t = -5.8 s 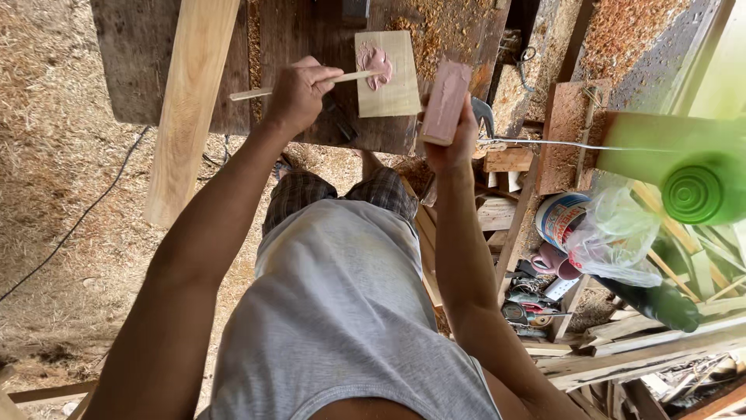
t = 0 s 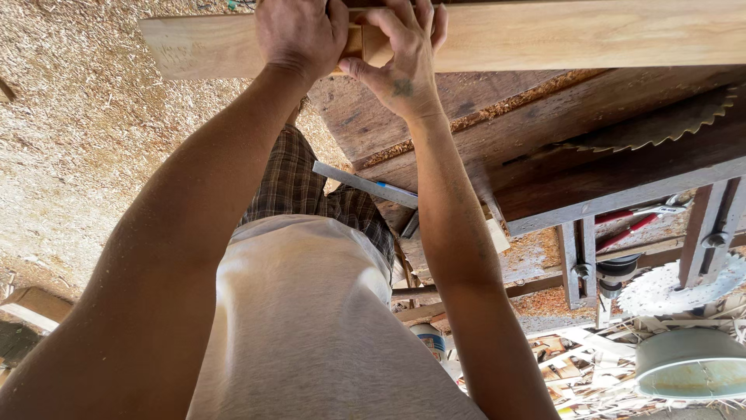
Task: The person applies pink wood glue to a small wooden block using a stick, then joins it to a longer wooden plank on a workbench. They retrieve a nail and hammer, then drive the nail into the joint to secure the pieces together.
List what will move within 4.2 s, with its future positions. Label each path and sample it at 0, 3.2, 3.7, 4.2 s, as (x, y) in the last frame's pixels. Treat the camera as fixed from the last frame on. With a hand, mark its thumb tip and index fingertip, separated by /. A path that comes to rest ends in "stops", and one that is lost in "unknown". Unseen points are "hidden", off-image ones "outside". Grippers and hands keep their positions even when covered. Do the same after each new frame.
long wooden plank: (559, 35) hidden hidden (584, 41)

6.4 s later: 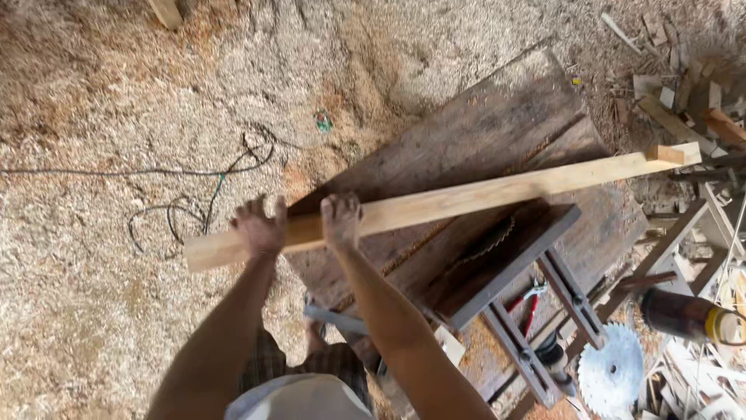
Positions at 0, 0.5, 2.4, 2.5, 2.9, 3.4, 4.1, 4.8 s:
small wooden block: (303, 229) (301, 234) (299, 247) (298, 239) stops
long wooden plank: (460, 199) (357, 234) stops
left hand: (284, 203)/(264, 199) (275, 275)/(245, 244) unknown
right hand: (326, 201)/(332, 199) (318, 258)/(336, 230) (314, 248)/(320, 225) unknown

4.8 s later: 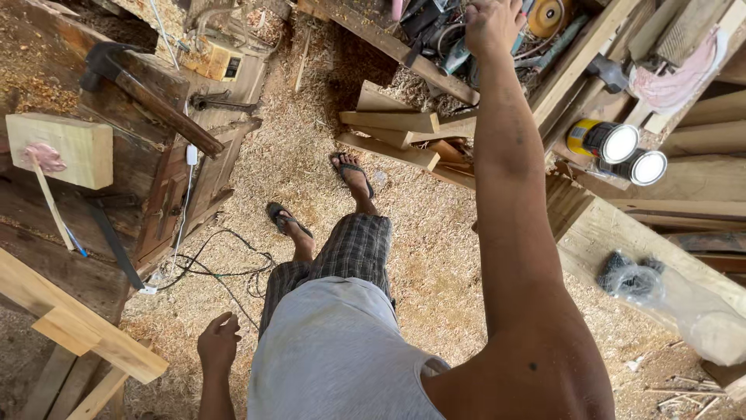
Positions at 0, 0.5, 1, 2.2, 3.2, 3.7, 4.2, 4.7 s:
claw hammer: (146, 97) (146, 97) (135, 95) (271, 379) (283, 352) (222, 347) (96, 336) (99, 286)
small nails: hidden hidden hidden (91, 340) (5, 359) outside hidden hidden
left hand: (235, 315)/(232, 312) (232, 271)/(229, 267) (192, 120)/(174, 130) (276, 378)/(284, 372) (287, 346)/(297, 342) (220, 337)/(233, 335) (110, 336)/(112, 337) (125, 289)/(105, 297)
right hand: (470, 8)/(471, 6) outside (347, 172)/(342, 178) (89, 345)/(89, 339) (13, 363)/(15, 359) outside (48, 290)/(52, 284) (208, 231)/(210, 219)

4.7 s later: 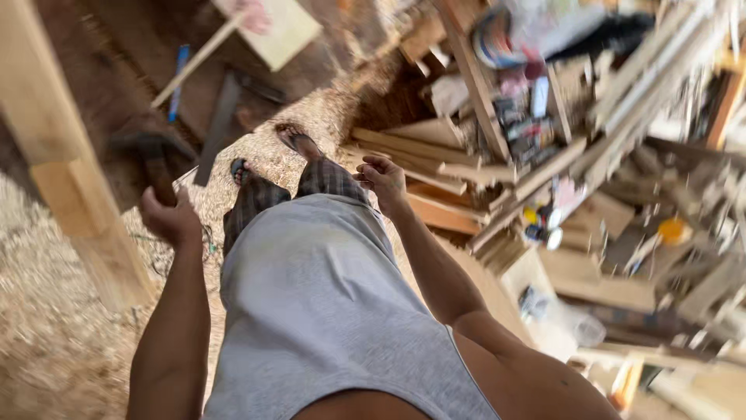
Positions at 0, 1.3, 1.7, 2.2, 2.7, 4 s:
claw hammer: (160, 175) (168, 188) stops
black and red spring clamp: hidden hidden hidden (579, 139) (482, 167) (470, 164)
red-handled pliers: (521, 137) (521, 137) (542, 136) (577, 133) (469, 141) hidden
left hand: (183, 191)/(151, 190) (282, 243)/(259, 244) (288, 236)/(268, 238) (288, 242)/(269, 240) (467, 174)/(440, 143) (481, 196)/(467, 175)
right hand: (366, 168)/(364, 160) (537, 148)/(538, 157) (524, 121)/(526, 127) (578, 141)/(575, 148) (485, 177)/(482, 175) (563, 156)/(550, 144)

